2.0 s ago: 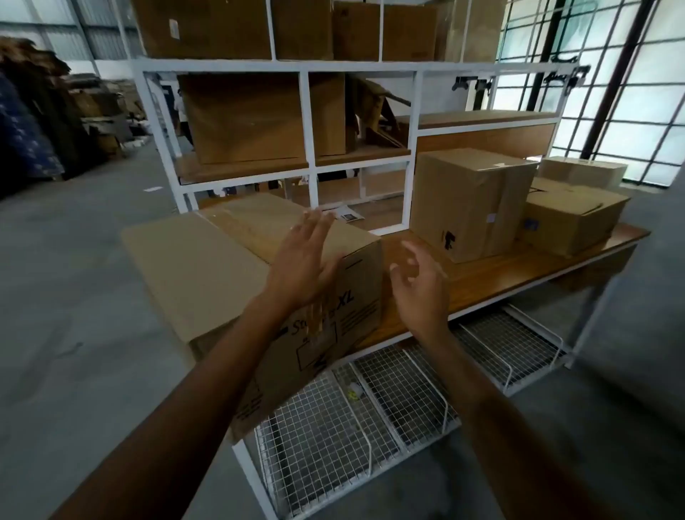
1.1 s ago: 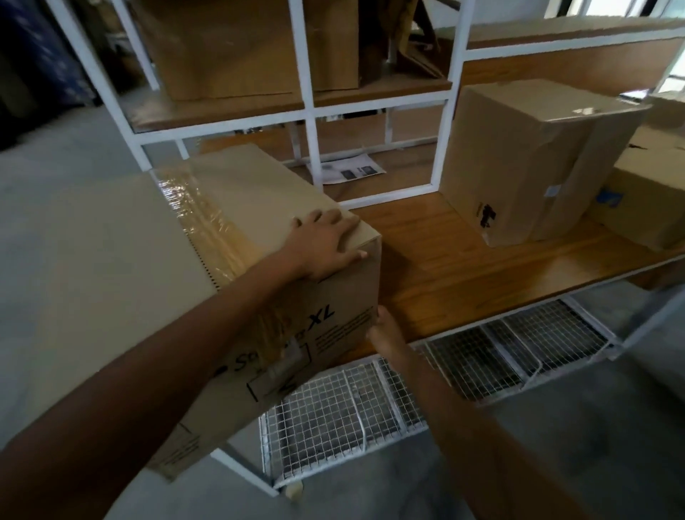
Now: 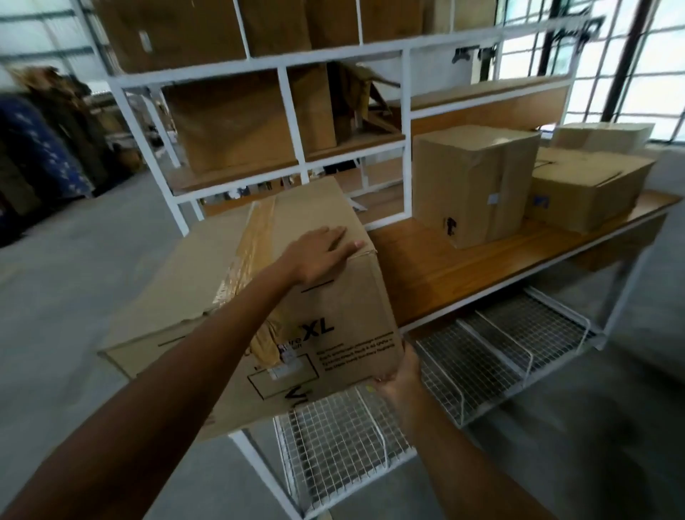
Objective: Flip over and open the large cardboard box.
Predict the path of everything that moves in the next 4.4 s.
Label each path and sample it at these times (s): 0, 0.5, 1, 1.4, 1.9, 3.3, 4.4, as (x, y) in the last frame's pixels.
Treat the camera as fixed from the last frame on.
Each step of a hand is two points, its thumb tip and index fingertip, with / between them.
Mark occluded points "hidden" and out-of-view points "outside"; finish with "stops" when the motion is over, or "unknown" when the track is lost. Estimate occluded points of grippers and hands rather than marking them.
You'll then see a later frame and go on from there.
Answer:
large cardboard box printed XL: (268, 306) (277, 275) (297, 270) (301, 269) (282, 266) (309, 284) (312, 285)
left hand: (359, 241)/(342, 229) (259, 141)/(284, 166) (189, 202)/(225, 203) (184, 212)/(216, 205) (160, 248)/(151, 239) (298, 288)/(285, 257) (177, 313)/(183, 324)
right hand: (396, 341)/(377, 337) (401, 231)/(391, 235) (351, 156)/(355, 174) (330, 156)/(340, 163) (255, 198)/(281, 156) (300, 260)/(298, 242) (230, 301)/(232, 290)

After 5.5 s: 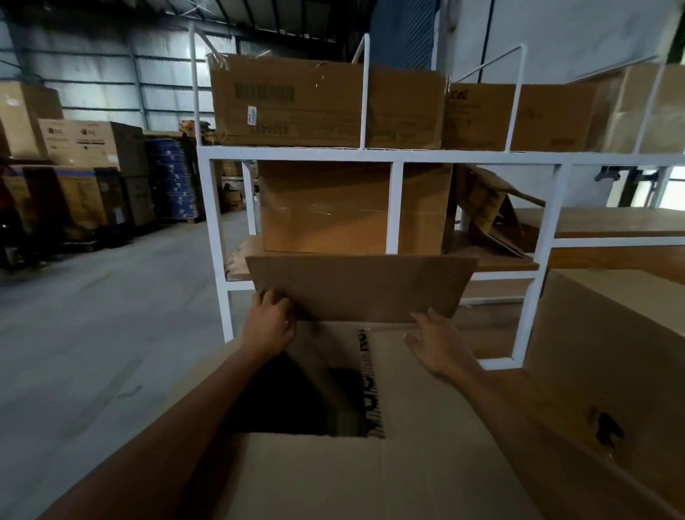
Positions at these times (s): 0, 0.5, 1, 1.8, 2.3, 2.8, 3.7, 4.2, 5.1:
large cardboard box printed XL: (353, 413) (352, 405) (361, 470) (330, 426) (320, 430) (341, 451) (346, 492) (333, 467) (320, 478)
left hand: (294, 321)/(293, 312) (284, 330)/(273, 288) (253, 380)/(253, 357) (240, 333)/(237, 327) (245, 321)/(242, 309) (289, 360)/(275, 375) unknown
right hand: (409, 335)/(416, 312) (414, 332)/(438, 308) (429, 378)/(444, 364) (381, 327)/(390, 321) (375, 320)/(382, 311) (360, 371)/(370, 388) unknown

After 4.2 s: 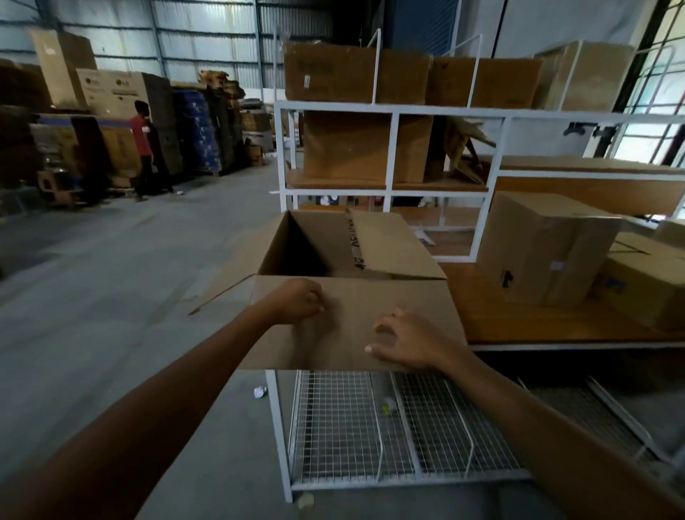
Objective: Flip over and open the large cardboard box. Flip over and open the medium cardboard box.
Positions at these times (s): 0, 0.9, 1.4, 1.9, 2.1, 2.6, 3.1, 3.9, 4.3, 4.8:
large cardboard box printed XL: (348, 287) (340, 303) (326, 304) (323, 304) (313, 301) (310, 300) (311, 293) (345, 280) stops
left hand: (322, 309)/(322, 303) (380, 271)/(362, 286) (424, 269)/(407, 282) (397, 273)/(383, 293) (363, 266)/(355, 289) (347, 264)/(344, 285) (355, 264)/(349, 277) (547, 331)/(534, 317) (573, 303)/(561, 292) (572, 235)/(560, 231)
right hand: (367, 350)/(375, 326) (403, 264)/(406, 251) (443, 273)/(437, 270) (436, 271)/(433, 268) (407, 283)/(411, 278) (395, 281)/(408, 288) (391, 271)/(410, 256) (588, 351)/(600, 339) (620, 324)/(628, 315) (618, 249)/(626, 242)

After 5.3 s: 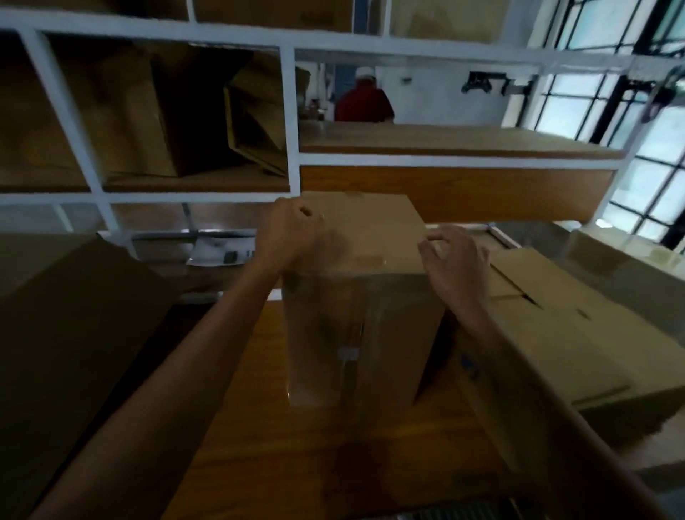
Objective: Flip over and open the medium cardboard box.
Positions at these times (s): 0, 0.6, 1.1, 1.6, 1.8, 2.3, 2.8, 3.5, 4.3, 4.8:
medium plain brown cardboard box: (359, 295) (355, 289) (370, 289) (353, 329) (347, 351) (354, 380) (339, 379) (335, 370) (345, 369) (344, 387)
left hand: (317, 213)/(312, 229) (325, 224)/(302, 220) (305, 290)/(269, 268) (265, 403)/(262, 381) (279, 449)/(269, 407) (326, 355)/(296, 288) (311, 274)/(327, 261) (258, 303)/(255, 304) (361, 310)/(342, 321) (355, 279)/(358, 264)
right hand: (422, 239)/(424, 237) (397, 238)/(413, 221) (431, 346)/(480, 292) (421, 452)/(476, 377) (419, 467)/(447, 404) (421, 357)/(445, 287) (377, 357)/(380, 310) (385, 349)/(389, 306) (488, 339)/(486, 355) (524, 289)/(491, 313)

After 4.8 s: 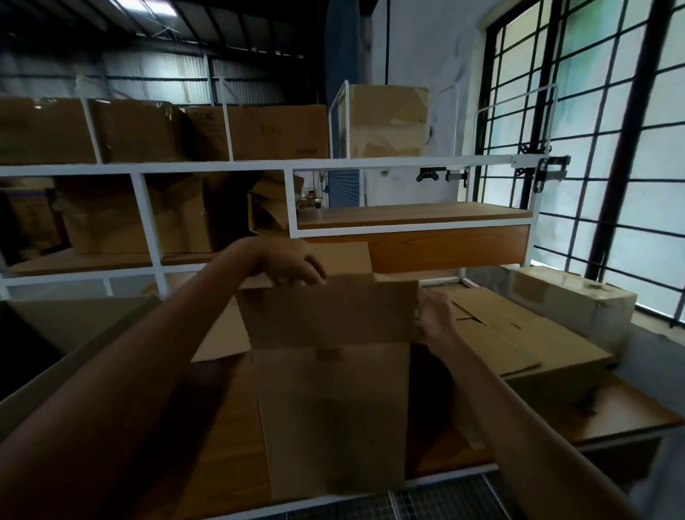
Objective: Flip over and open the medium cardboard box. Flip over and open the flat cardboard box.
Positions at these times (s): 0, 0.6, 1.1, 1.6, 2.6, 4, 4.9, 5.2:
medium plain brown cardboard box: (332, 375) (330, 378) (329, 361) (317, 363) (243, 363) (257, 371) stops
flat cardboard box with blue logo: (519, 354) (519, 354) (519, 354) (519, 354) (519, 354) (519, 354) (502, 340) (501, 334)
left hand: (323, 277)/(327, 275) (336, 390)/(337, 376) (301, 294)/(297, 278) (271, 290)/(270, 288) (196, 286)/(196, 281) (459, 426)/(448, 403) (483, 347)/(456, 335) (471, 339)/(442, 335)
right hand: (416, 283)/(403, 299) (369, 332)/(378, 351) (360, 294)/(359, 290) (350, 275)/(351, 281) (276, 271)/(275, 276) (543, 443)/(550, 416) (564, 342)/(569, 339) (567, 332)/(569, 330)

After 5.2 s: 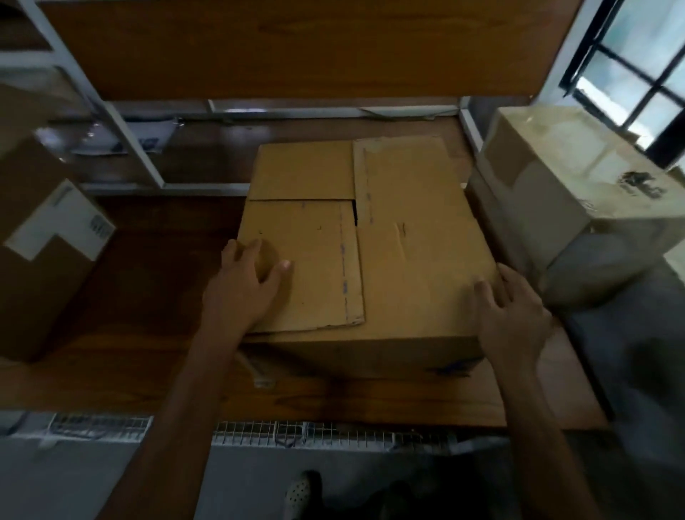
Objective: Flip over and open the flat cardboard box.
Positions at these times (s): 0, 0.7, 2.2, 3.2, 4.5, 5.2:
flat cardboard box with blue logo: (362, 252) (351, 244) (246, 257) (298, 299) (312, 249) (306, 288)
left hand: (287, 259)/(257, 238) (257, 256)/(239, 249) (145, 162)/(174, 166) (224, 248)/(214, 208) (266, 179)/(255, 126) (251, 197)/(242, 185)
right hand: (478, 275)/(498, 264) (483, 203)/(465, 215) (118, 108)/(199, 128) (295, 263)/(316, 249) (373, 178)/(393, 136) (369, 195)/(375, 192)

